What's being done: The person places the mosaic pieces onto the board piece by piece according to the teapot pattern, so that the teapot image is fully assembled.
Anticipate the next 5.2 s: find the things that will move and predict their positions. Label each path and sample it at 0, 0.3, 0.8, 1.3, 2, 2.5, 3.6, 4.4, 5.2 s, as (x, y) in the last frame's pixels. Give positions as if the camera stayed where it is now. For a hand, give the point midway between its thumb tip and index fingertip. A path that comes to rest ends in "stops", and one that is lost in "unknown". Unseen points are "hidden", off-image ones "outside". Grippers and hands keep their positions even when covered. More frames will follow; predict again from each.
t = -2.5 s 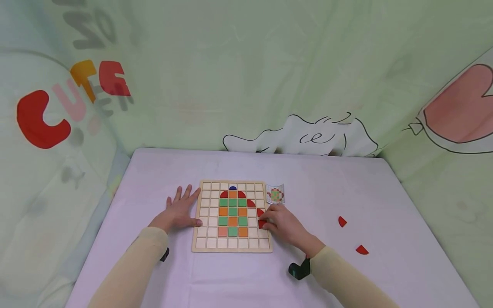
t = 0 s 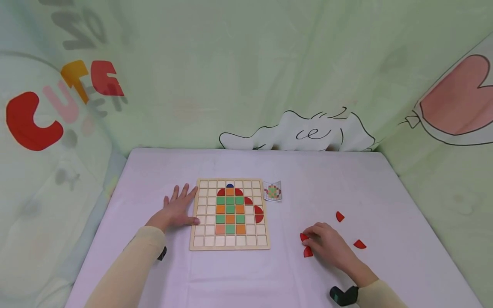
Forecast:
red quarter-circle mosaic piece: (303, 237) (302, 235) (302, 230) (298, 232) (297, 230) (274, 228) (252, 231) stops
right hand: (314, 239) (314, 237) (315, 234) (310, 237) (306, 234) (285, 232) (263, 229) stops

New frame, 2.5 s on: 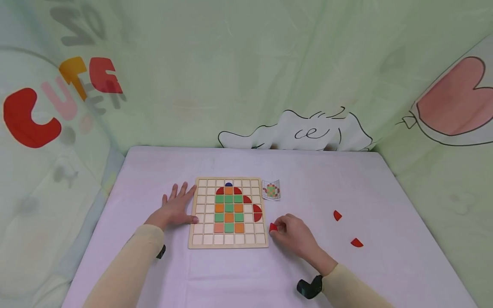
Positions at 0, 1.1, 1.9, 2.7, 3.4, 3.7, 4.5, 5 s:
red quarter-circle mosaic piece: (273, 227) (251, 229) stops
right hand: (284, 231) (262, 228) (262, 228) (261, 227) (304, 214) (337, 211) (347, 218) (341, 218)

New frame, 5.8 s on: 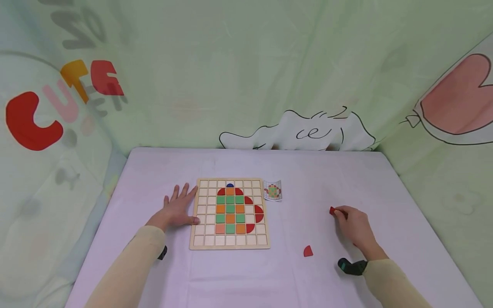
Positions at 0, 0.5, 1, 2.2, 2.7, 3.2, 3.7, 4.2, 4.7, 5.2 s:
red quarter-circle mosaic piece: (332, 210) (328, 215) (322, 215) (310, 210) (273, 205) (240, 205) (211, 208) (202, 208) stops
right hand: (346, 213) (341, 213) (336, 219) (322, 215) (285, 209) (252, 207) (224, 212) (215, 213) stops

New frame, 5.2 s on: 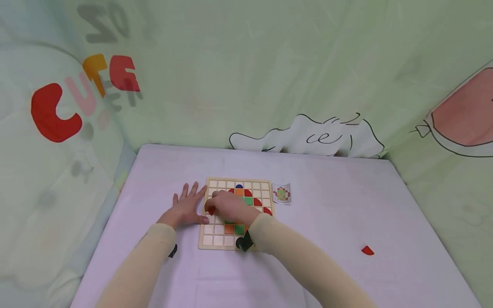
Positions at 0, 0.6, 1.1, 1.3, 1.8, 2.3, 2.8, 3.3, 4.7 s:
right hand: (221, 211) (222, 211) (222, 210) (223, 209) (225, 207) (268, 203) (323, 225) (377, 235) (370, 248)

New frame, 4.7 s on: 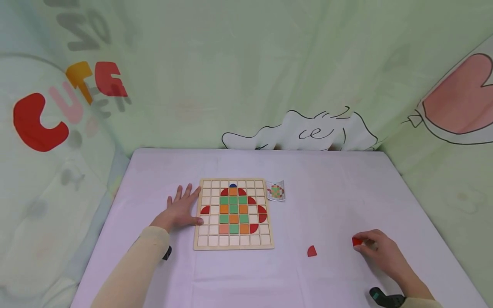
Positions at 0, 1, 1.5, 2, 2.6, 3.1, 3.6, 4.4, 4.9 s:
red quarter-circle mosaic piece: (357, 241) (347, 234) (342, 231) (309, 218) (260, 210) (235, 207) (218, 208) (214, 208) (214, 210)
right hand: (366, 241) (358, 237) (352, 234) (319, 220) (270, 212) (244, 209) (227, 210) (225, 212) (228, 209)

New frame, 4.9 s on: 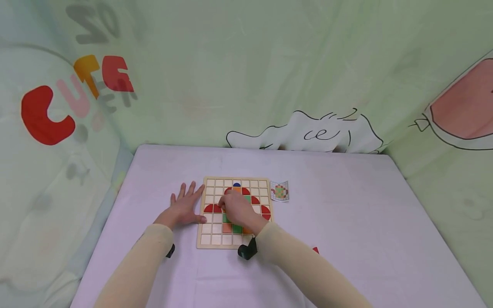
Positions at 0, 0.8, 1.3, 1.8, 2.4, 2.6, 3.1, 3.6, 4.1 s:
red quarter-circle mosaic piece: (316, 250) (316, 250) (316, 250) (315, 251) (308, 249) (307, 249) (308, 249) (297, 241) (257, 228)
right hand: (232, 208) (257, 211) (314, 228) (325, 255) (319, 253) (319, 251) (320, 251) (309, 244) (269, 231)

